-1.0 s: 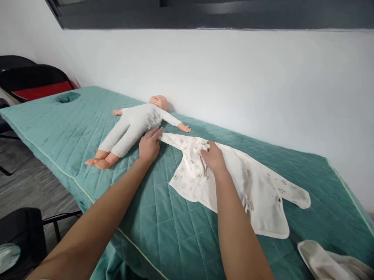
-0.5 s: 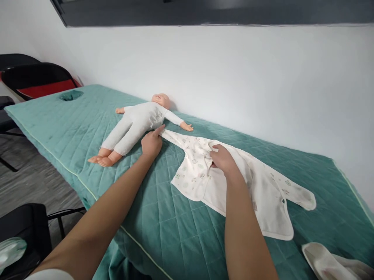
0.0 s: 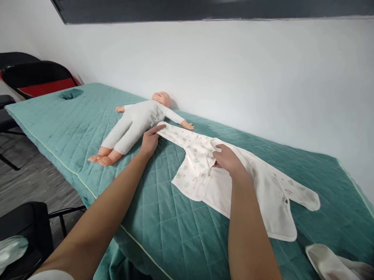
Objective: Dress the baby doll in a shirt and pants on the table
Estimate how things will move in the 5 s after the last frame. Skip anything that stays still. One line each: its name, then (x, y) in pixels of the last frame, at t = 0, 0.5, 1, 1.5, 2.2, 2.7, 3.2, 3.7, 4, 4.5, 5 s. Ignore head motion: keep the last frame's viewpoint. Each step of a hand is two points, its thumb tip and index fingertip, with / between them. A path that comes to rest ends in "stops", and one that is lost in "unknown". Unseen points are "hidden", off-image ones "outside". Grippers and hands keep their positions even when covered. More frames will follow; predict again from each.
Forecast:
white patterned baby shirt: (243, 176) (243, 177) (242, 177) (241, 177) (234, 176) (235, 176) (234, 175) (233, 174) (225, 176) stops
left hand: (161, 134)/(165, 126) (160, 138)/(167, 130) (207, 193)/(205, 178) (199, 190)/(207, 182) (181, 167)/(187, 162) (190, 174)/(197, 173) (190, 173)/(197, 171) (189, 173)/(198, 172) (189, 173)/(196, 174) stops
right hand: (213, 155)/(215, 145) (212, 153)/(214, 146) (214, 152)/(215, 144) (213, 148)/(213, 141) (192, 150)/(194, 139) (205, 152)/(195, 149) (193, 150)/(200, 133) (197, 154)/(202, 142) (266, 161)/(268, 154) (297, 175)/(293, 174) (236, 168)/(231, 160)

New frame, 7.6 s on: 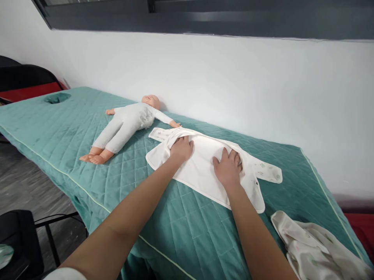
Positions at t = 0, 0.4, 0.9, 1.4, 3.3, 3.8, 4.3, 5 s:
white patterned baby shirt: (203, 163) (203, 164) (202, 165) (201, 165) (235, 177) (235, 177) (235, 177) (185, 150)
baby doll with white cloth body: (134, 117) (134, 117) (134, 117) (134, 117) (133, 113) (192, 137) (215, 150) (203, 149)
left hand: (191, 140)/(187, 137) (190, 141)/(187, 140) (188, 140)/(189, 134) (191, 143)/(195, 144) (122, 113)/(134, 121) (188, 143)/(194, 133) unknown
right hand: (216, 156)/(225, 148) (216, 157)/(223, 150) (206, 159)/(210, 149) (201, 161)/(207, 151) (152, 98)/(161, 105) unknown

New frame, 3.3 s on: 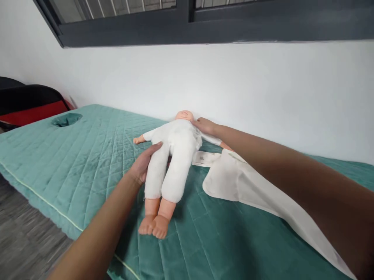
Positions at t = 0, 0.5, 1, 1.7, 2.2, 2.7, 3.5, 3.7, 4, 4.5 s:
white patterned baby shirt: (251, 187) (251, 187) (251, 187) (251, 189) (259, 197) (242, 194) (253, 201) (256, 202) (248, 195) (253, 197)
baby doll with white cloth body: (177, 142) (344, 198) (293, 184) (343, 211) (343, 211) (296, 186) (314, 195) (309, 192) (321, 200) (299, 191)
left hand: (165, 142)/(174, 150) (315, 200)/(278, 169) unknown

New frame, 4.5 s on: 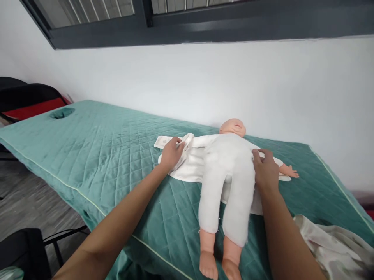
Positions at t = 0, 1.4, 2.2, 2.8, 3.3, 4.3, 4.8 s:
white patterned baby shirt: (193, 163) (197, 158) (197, 159) (202, 142) (227, 183) hidden hidden
baby doll with white cloth body: (230, 159) (205, 158) (206, 157) (205, 158) (201, 156) stops
left hand: (183, 141)/(182, 143) (196, 138)/(195, 140) (199, 137)/(202, 137) (249, 152)/(252, 152) (243, 153)/(251, 152) (246, 160)/(245, 154) (245, 158)/(243, 158)
right hand: (253, 149)/(255, 149) (220, 153)/(227, 143) (221, 153)/(226, 143) (222, 154)/(218, 146) (226, 161)/(218, 155) unknown

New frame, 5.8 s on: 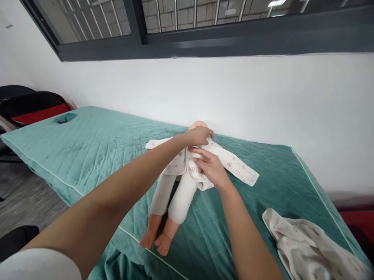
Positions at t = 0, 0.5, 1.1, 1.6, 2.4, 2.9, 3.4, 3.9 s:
white patterned baby shirt: (193, 163) (194, 159) (184, 156) (188, 156) (184, 156) (182, 157) (183, 157) (189, 157)
left hand: (205, 142)/(213, 138) (196, 130)/(200, 129) (158, 172)/(164, 169) (163, 177)/(167, 173) (160, 174)/(160, 175) (157, 174)/(155, 175) (150, 165)/(155, 170) (175, 146)/(182, 148)
right hand: (194, 157)/(190, 150) (196, 154)/(203, 164) (187, 163)/(188, 147) (200, 183)/(208, 173) (201, 180)/(201, 165) (194, 184)/(189, 170) (223, 172)/(218, 167) (214, 154)/(204, 152)

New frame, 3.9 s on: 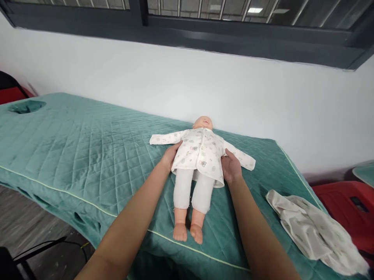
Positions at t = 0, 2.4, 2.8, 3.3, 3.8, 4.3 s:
baby doll with white cloth body: (199, 155) (203, 148) stops
left hand: (184, 141)/(191, 143) (169, 129)/(176, 128) (159, 130)/(165, 127) (156, 128)/(161, 126) (158, 126)/(158, 129) (158, 133)/(157, 131)
right hand: (225, 147)/(214, 146) (235, 146)/(234, 142) (242, 147)/(239, 144) (256, 150)/(250, 145) (257, 153)/(252, 145) (260, 155)/(261, 149)

